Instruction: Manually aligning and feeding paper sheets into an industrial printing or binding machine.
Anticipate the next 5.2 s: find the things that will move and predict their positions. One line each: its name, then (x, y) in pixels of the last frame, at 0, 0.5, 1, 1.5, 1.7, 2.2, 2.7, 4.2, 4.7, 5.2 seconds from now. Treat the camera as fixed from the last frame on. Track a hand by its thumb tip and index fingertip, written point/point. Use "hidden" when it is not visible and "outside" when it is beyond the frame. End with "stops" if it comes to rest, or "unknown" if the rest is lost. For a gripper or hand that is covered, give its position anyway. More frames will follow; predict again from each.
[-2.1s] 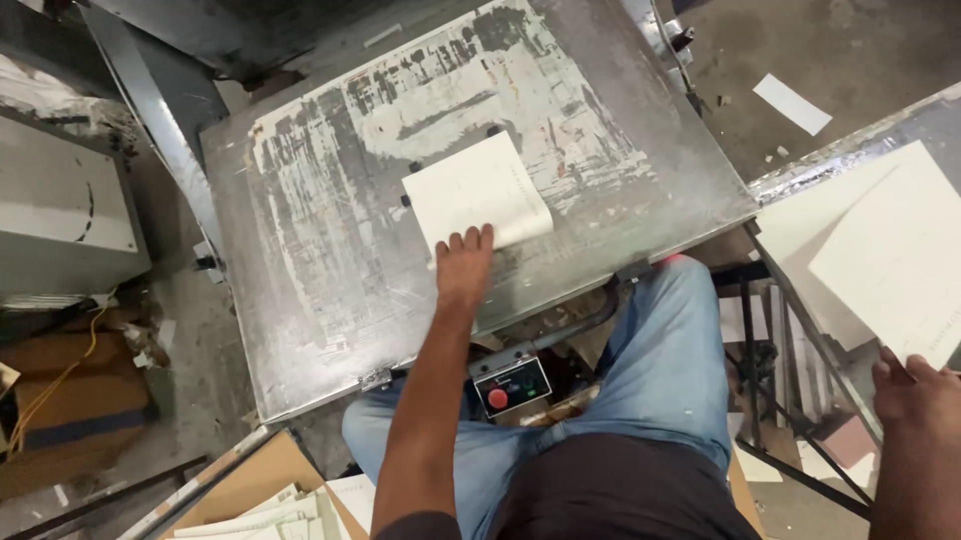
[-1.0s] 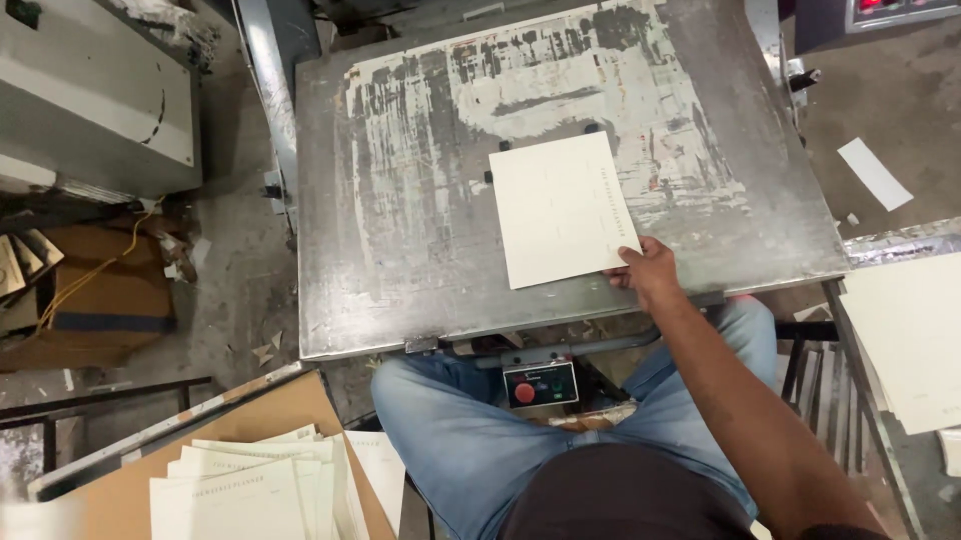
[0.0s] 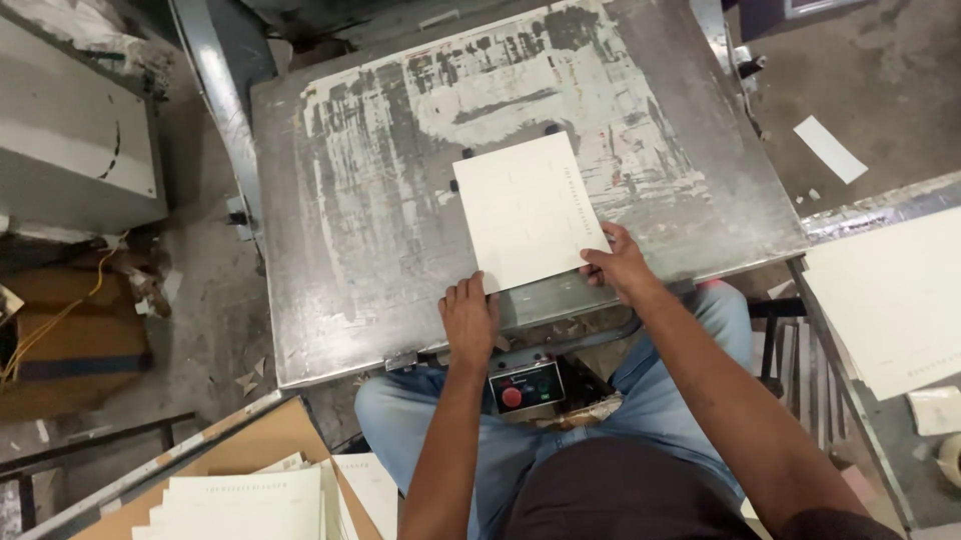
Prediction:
left hand: (495, 297)/(479, 273) (491, 299)/(481, 279) (490, 300)/(481, 278) (489, 300)/(480, 277) (490, 301)/(480, 278) (489, 300)/(480, 279) (490, 302)/(480, 279) (547, 415)/(547, 408) (563, 408)/(549, 403) (564, 418)/(550, 405)
right hand: (584, 251)/(598, 226) (587, 273)/(592, 226) (586, 273)/(585, 230) (587, 274)/(587, 227) (588, 276)/(591, 230) (587, 274)/(586, 235) (587, 272)/(585, 236) (512, 255)/(512, 211) (566, 228)/(584, 195) (549, 241)/(574, 203)

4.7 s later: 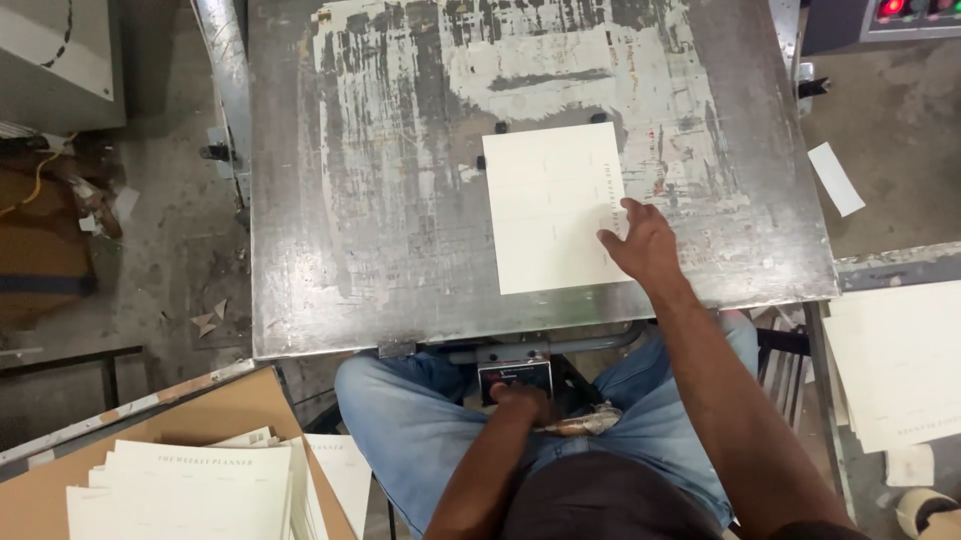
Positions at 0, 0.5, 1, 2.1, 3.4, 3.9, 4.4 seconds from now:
left hand: (556, 414)/(541, 404) (557, 425)/(542, 408) (544, 427)/(542, 413) (521, 393)/(525, 379) (519, 386)/(523, 369) (511, 291)/(499, 269) (495, 263)/(496, 268)
right hand: (602, 233)/(628, 201) (583, 244)/(616, 208) (575, 204)/(614, 175) (829, 413)/(885, 401) (821, 363)/(861, 349) (665, 268)/(668, 248) (634, 244)/(634, 260)

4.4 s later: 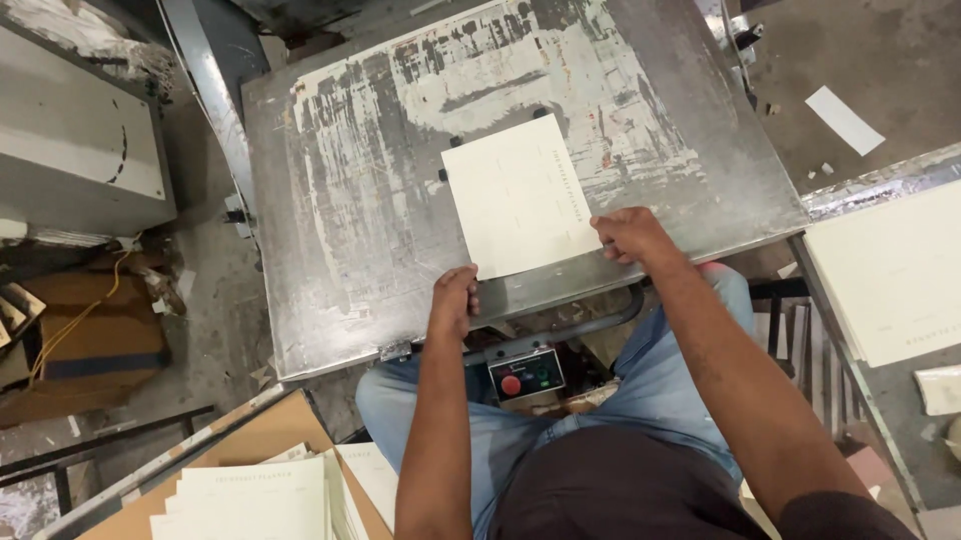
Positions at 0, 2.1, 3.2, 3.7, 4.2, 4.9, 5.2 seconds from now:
cream printed planner sheet: (520, 195) hidden (232, 529) stops
cream printed planner sheet: (895, 273) (947, 187) (560, 234) (562, 167) (534, 225) (524, 212) (520, 205)
right hand: (593, 221)/(600, 236) (930, 244)/(925, 259) (621, 234)/(620, 215) (641, 195)/(637, 190) (592, 276)/(575, 254) (595, 250)/(598, 230) (598, 235)/(603, 215)

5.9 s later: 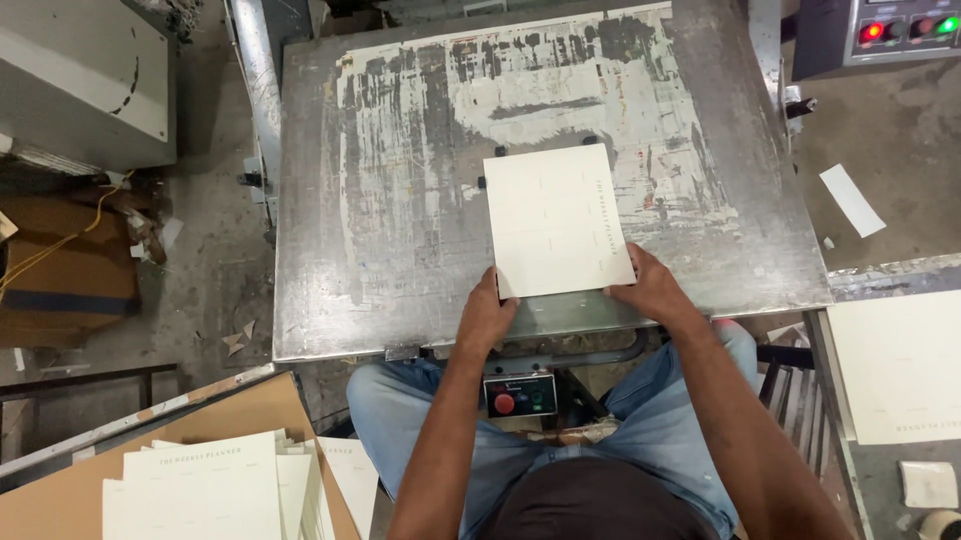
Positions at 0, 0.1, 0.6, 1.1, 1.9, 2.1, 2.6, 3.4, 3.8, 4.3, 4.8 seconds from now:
cream printed planner sheet: (556, 219) (556, 218) (563, 214) (565, 213) (563, 216) (566, 213) (546, 214) (557, 219) (646, 133) stops
cream printed planner sheet: (902, 368) (902, 368) (902, 368) (902, 368) (902, 368) (902, 368) (902, 368) (902, 368) (902, 368) (902, 368) (932, 388)
left hand: (516, 298)/(500, 268) (516, 297)/(499, 267) (515, 295)/(496, 264) (515, 295)/(494, 264) (510, 295)/(490, 263) (509, 303)/(491, 276) (523, 402)/(518, 398) (532, 411)/(529, 401) (528, 420)/(532, 397) (528, 414)/(536, 397) (521, 413)/(528, 392)
right hand: (607, 294)/(619, 245) (607, 292)/(619, 246) (608, 287)/(620, 241) (608, 288)/(619, 244) (608, 288)/(622, 241) (610, 285)/(626, 238) (602, 284)/(619, 237) (593, 251)/(624, 245) (623, 174)/(650, 150) (808, 386)/(872, 372) (849, 413)/(872, 398)

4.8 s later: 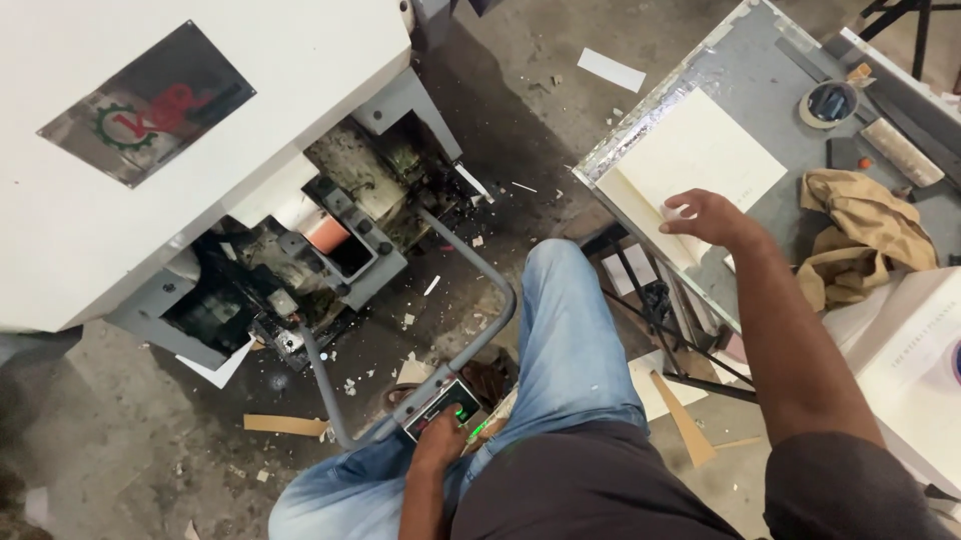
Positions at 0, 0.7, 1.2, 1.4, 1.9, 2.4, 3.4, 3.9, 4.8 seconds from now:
cream printed planner sheet: (146, 211) (146, 211) (146, 211) (229, 341) (253, 296) (260, 267) outside outside outside
cream printed planner sheet: (700, 168) (682, 132) (653, 163) (658, 163) (665, 170) (675, 156) (348, 254) stops
left hand: (461, 427)/(457, 405) (460, 425)/(453, 415) (349, 373)/(340, 365) (334, 352)/(340, 362) (373, 341)/(329, 313) (335, 314)/(325, 286) unknown
right hand: (663, 231)/(672, 206) (647, 209)/(654, 186) (638, 208)/(656, 183) (640, 210)/(656, 188) (641, 229)/(648, 209) (643, 221)/(645, 204) (385, 304)/(360, 296) stops

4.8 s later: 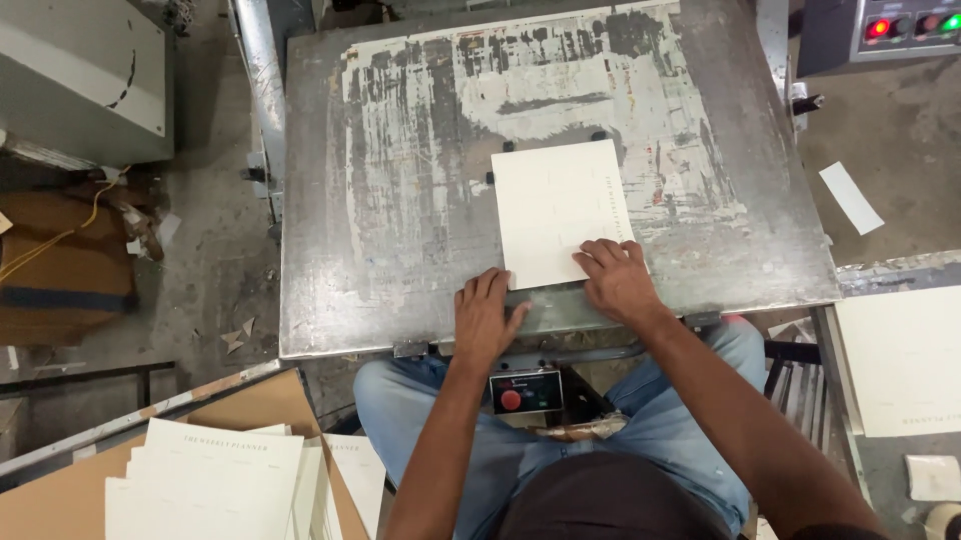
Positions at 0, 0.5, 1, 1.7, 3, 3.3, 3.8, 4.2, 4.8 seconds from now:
left hand: (525, 309)/(507, 275) (526, 291)/(511, 268) (523, 292)/(508, 268) (522, 293)/(510, 266) (501, 248)/(492, 223) (490, 202)/(488, 172) (493, 197)/(495, 171) stops
right hand: (590, 279)/(580, 254) (589, 280)/(581, 253) (607, 285)/(630, 237) (622, 284)/(629, 249) (622, 284)/(632, 246) (621, 289)/(637, 247) stops

